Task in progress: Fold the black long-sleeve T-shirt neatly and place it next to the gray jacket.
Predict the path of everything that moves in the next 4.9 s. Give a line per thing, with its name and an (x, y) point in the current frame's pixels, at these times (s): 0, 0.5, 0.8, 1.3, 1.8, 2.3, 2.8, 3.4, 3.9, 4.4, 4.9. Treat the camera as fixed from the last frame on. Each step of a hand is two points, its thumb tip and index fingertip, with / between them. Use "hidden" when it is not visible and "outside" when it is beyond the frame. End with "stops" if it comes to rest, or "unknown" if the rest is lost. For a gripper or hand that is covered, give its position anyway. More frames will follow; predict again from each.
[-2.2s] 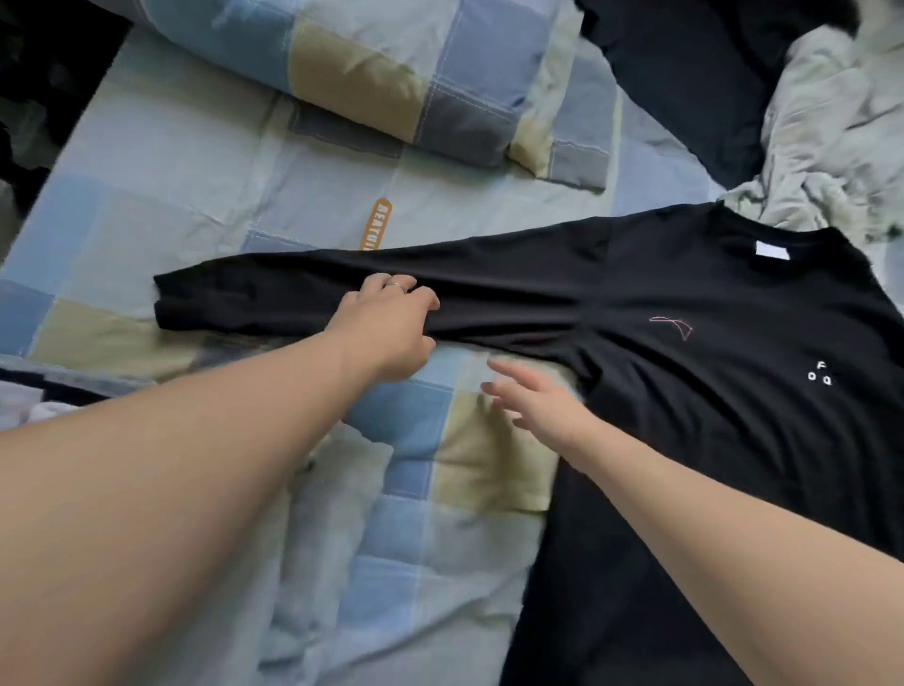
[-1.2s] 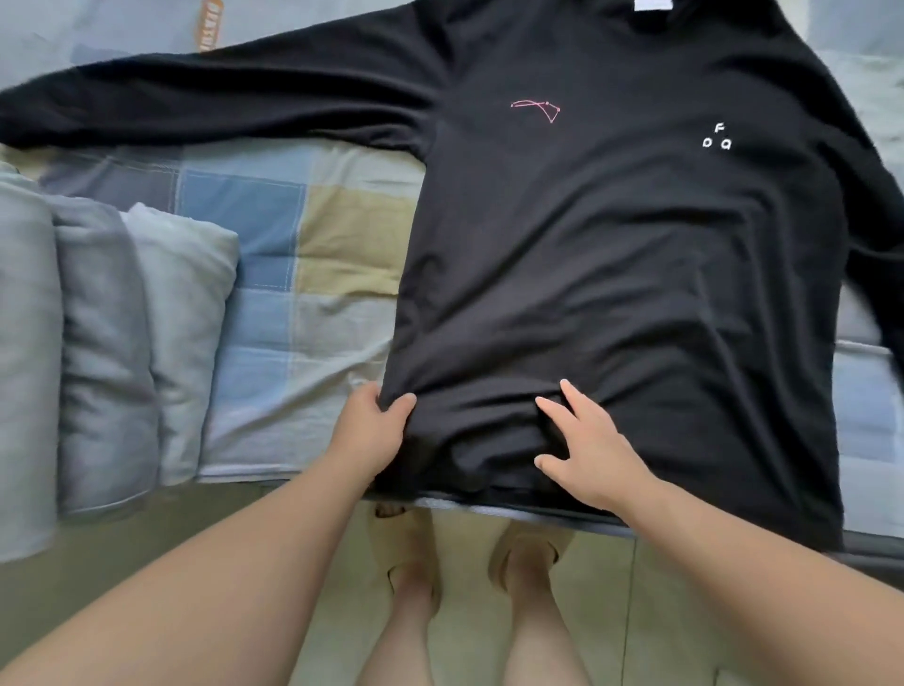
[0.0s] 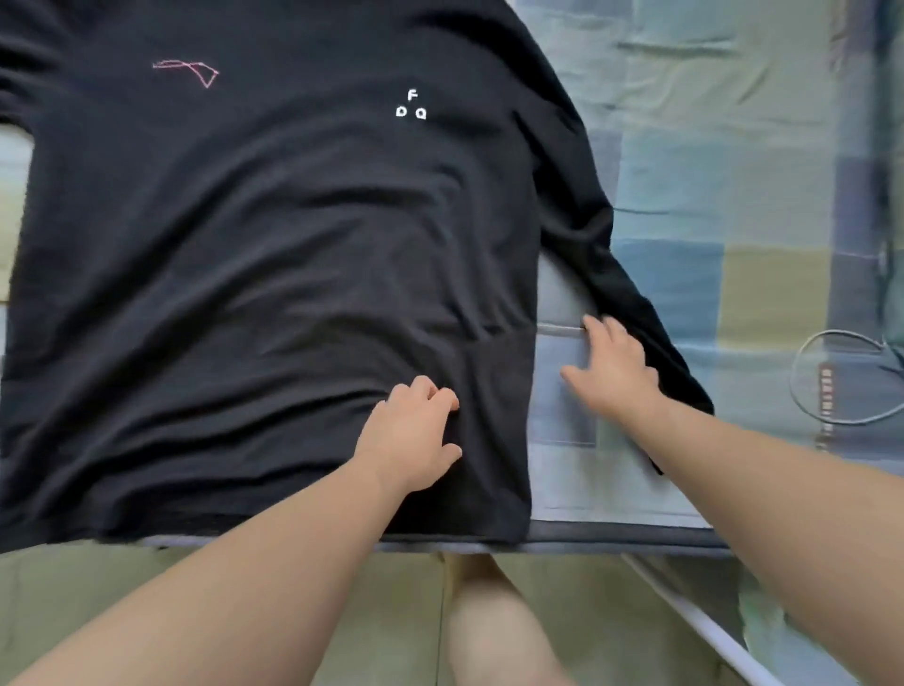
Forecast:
black long-sleeve T-shirt: (290, 233) (337, 223) (395, 167) (397, 200) (401, 199) (474, 166) (575, 84) (673, 34) (647, 90) (521, 138) (378, 169)
left hand: (460, 439)/(453, 397) (536, 335)/(528, 315) (568, 272)/(563, 240) (548, 226)/(536, 159) (554, 224)/(551, 225) (679, 167)/(657, 181) (732, 154)/(720, 157) (804, 45)/(785, 53) (775, 160)/(776, 123) (698, 203)/(698, 150) (572, 139)/(566, 88)
right hand: (567, 366)/(588, 316) (686, 306)/(692, 292) (876, 242)/(888, 195) (704, 277)/(713, 250) (826, 208)/(825, 182) (827, 243)/(844, 204) (847, 245)/(852, 224) outside outside (774, 202)/(801, 174) (703, 208)/(727, 176)

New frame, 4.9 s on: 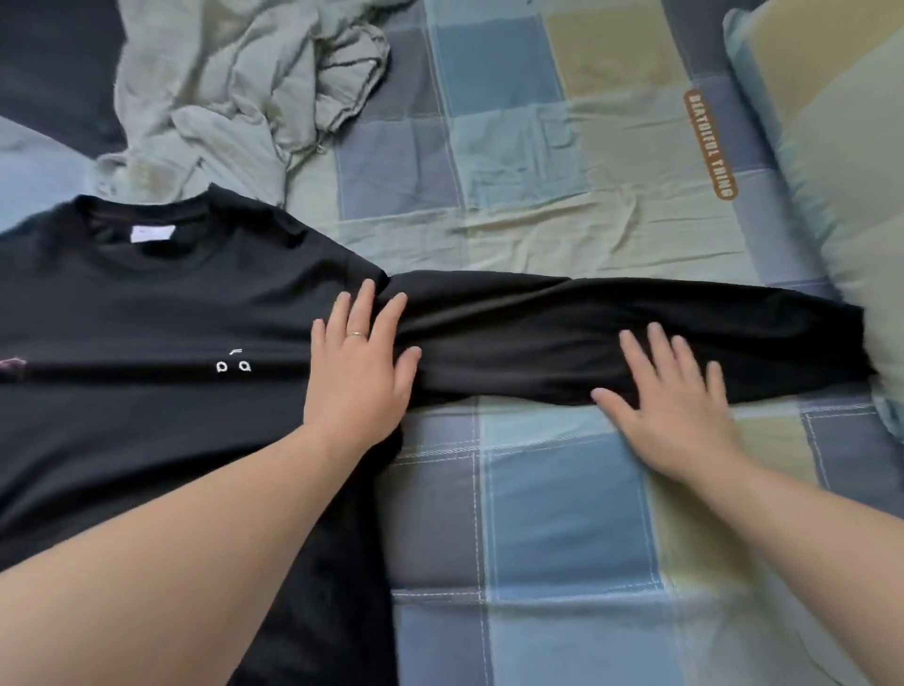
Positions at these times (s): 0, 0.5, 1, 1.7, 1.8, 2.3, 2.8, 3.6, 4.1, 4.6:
black long-sleeve T-shirt: (127, 467) (218, 462) (239, 442) (237, 416) (233, 417) (177, 445) (80, 529) outside (320, 420) (203, 446)
left hand: (409, 348)/(393, 296) (196, 262)/(151, 211) (145, 232)/(121, 211) (76, 217)/(74, 228) (76, 218)/(72, 219) (126, 341)/(101, 293) (110, 656)/(102, 590) outside/(338, 647) (642, 442)/(643, 380) (616, 223)/(648, 255)
right hand: (602, 386)/(630, 336) (308, 261)/(347, 244) (298, 212)/(325, 195) (248, 179)/(267, 185) (245, 188)/(267, 189) (189, 339)/(213, 287) (210, 573)/(240, 499) outside/(653, 644) (771, 373)/(758, 386) (629, 333)/(635, 263)

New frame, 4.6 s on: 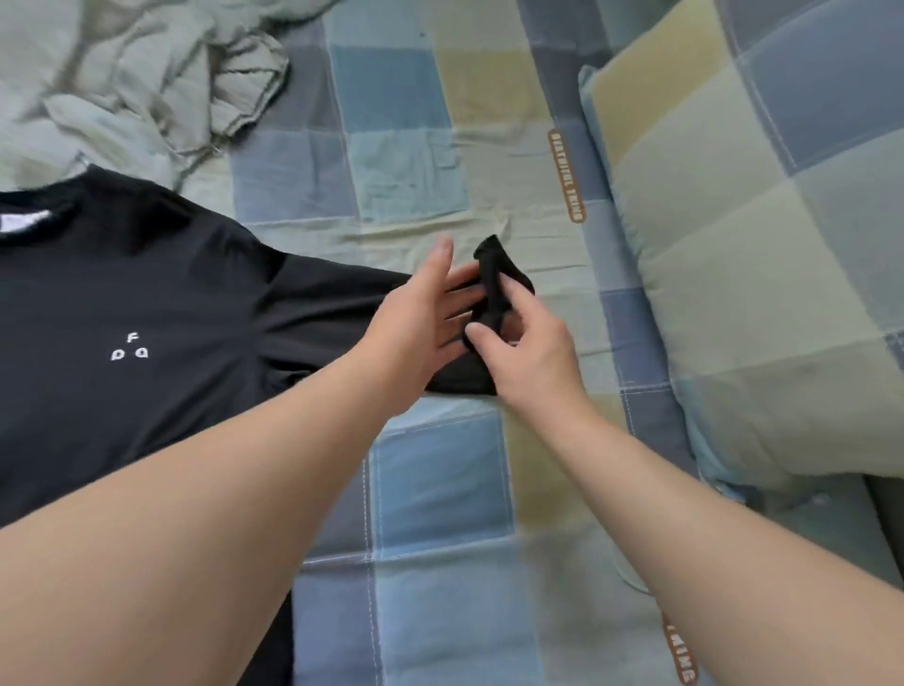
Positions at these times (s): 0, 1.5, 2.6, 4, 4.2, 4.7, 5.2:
black long-sleeve T-shirt: (85, 438) outside outside outside outside outside outside
left hand: (453, 244)/(487, 268) outside outside outside outside outside outside
right hand: (470, 329)/(479, 274) outside outside outside outside outside outside

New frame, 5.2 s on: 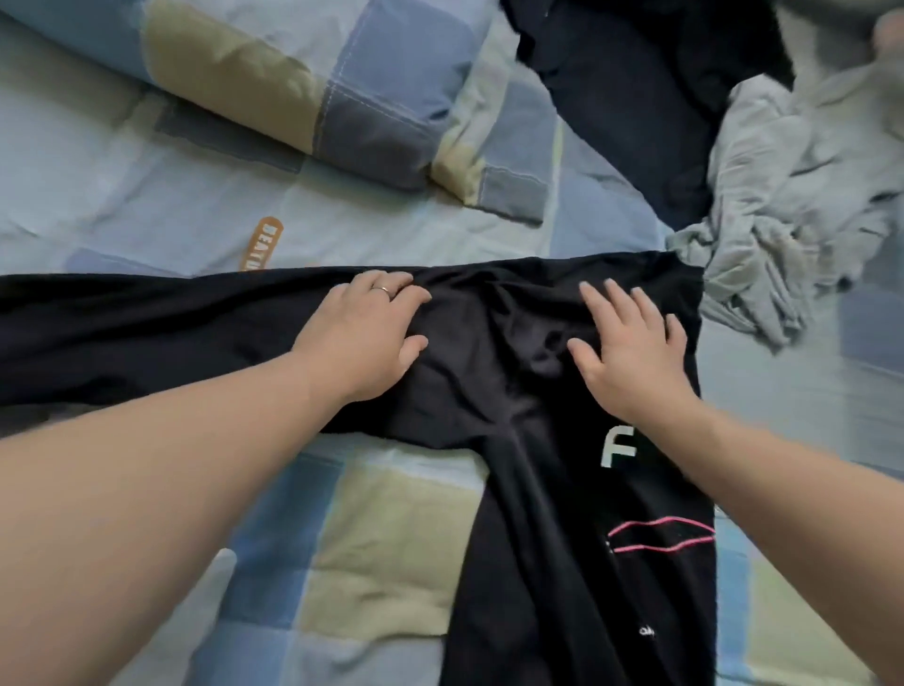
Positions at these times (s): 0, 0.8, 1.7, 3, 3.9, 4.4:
black long-sleeve T-shirt: (593, 523) (599, 488) (593, 469) (587, 526) (590, 595) (619, 670)
left hand: (425, 334)/(424, 286) (539, 251)/(525, 251) (522, 251)/(507, 258) (589, 467)/(579, 407) outside outside
right hand: (574, 338)/(589, 283) (632, 313)/(621, 295) (625, 234)/(633, 242) (628, 494)/(645, 437) outside outside

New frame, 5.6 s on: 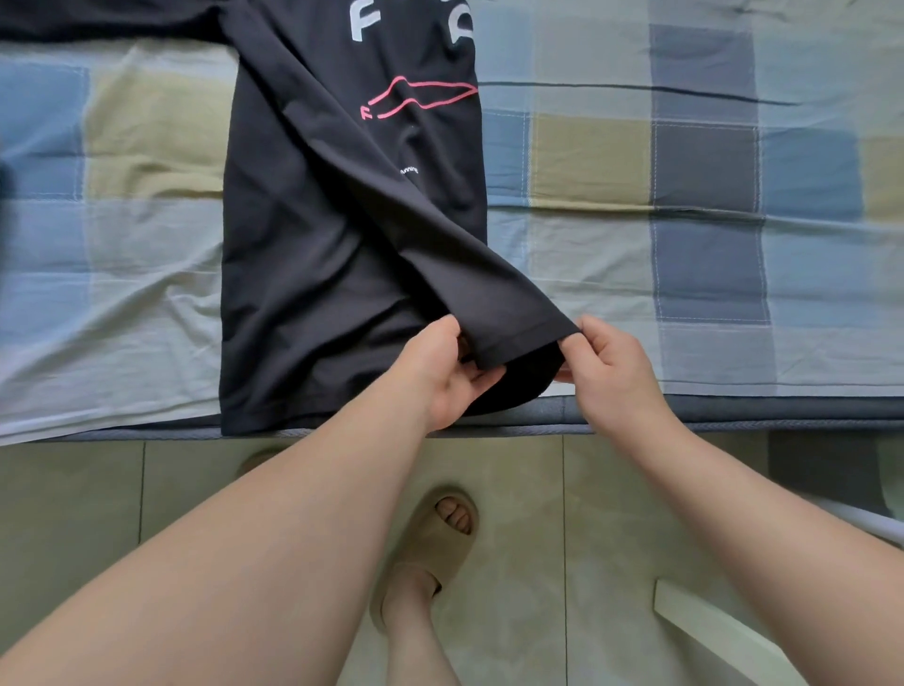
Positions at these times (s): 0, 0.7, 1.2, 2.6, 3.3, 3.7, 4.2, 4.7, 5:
black long-sleeve T-shirt: (353, 163) (357, 145) (341, 141) (294, 95) (274, 106) (307, 130) (306, 125) (319, 129) (324, 136)
left hand: (474, 320)/(491, 312) (420, 321)/(429, 329) (346, 342)/(340, 364) (419, 273)/(421, 258) (160, 361)/(155, 364) (228, 362)/(210, 365) (229, 353)/(229, 358) (229, 390)/(212, 379) (285, 353)/(241, 341)
right hand: (557, 328)/(559, 359) (575, 335)/(570, 360) (568, 354)/(572, 375) (565, 333)/(561, 336) (347, 430)/(354, 429) (403, 343)/(449, 331) (472, 341)/(482, 331) (480, 343)/(480, 357) (441, 350)/(472, 339)

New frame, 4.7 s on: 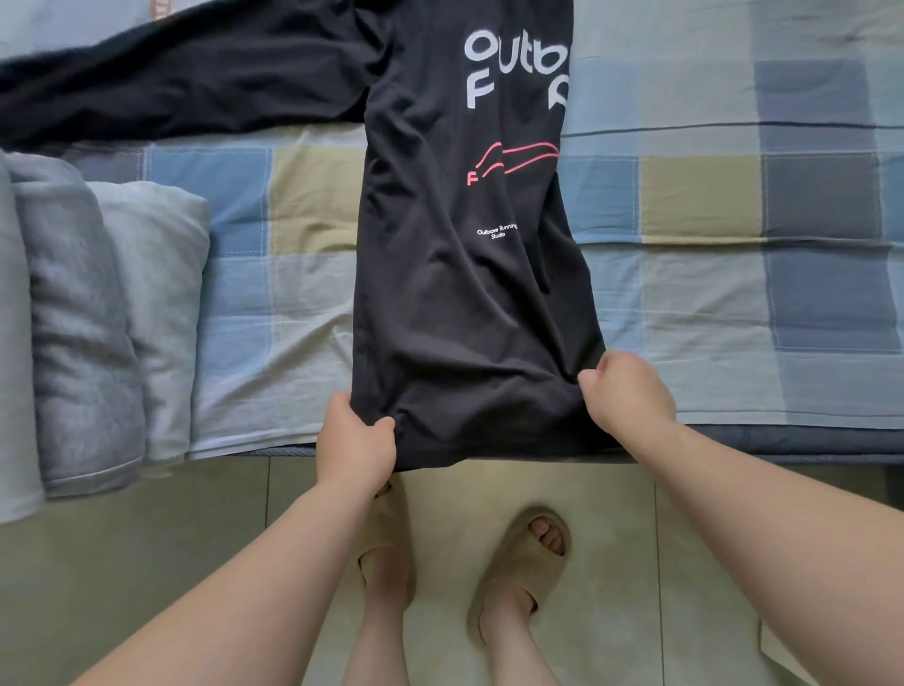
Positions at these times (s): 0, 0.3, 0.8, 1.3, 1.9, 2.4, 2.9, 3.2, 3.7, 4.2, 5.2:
black long-sleeve T-shirt: (463, 191) (465, 196) (469, 203) (465, 204) (423, 123) (319, 63) (247, 10) outside (431, 91) (540, 119) (487, 192)
left hand: (384, 416)/(368, 405) (430, 384)/(388, 372) (445, 407)/(427, 397) (392, 437)/(386, 430) (246, 209)/(251, 181) outside (24, 109)/(7, 106) outside outside outside (475, 119)/(465, 73)
right hand: (601, 374)/(601, 388) (561, 380)/(589, 370) (557, 390)/(603, 386) (561, 440)/(565, 427) (440, 201)/(459, 170) (139, 65)/(154, 58) (118, 136)/(120, 95) (51, 3)/(90, 44) outside outside (504, 121)/(518, 77)

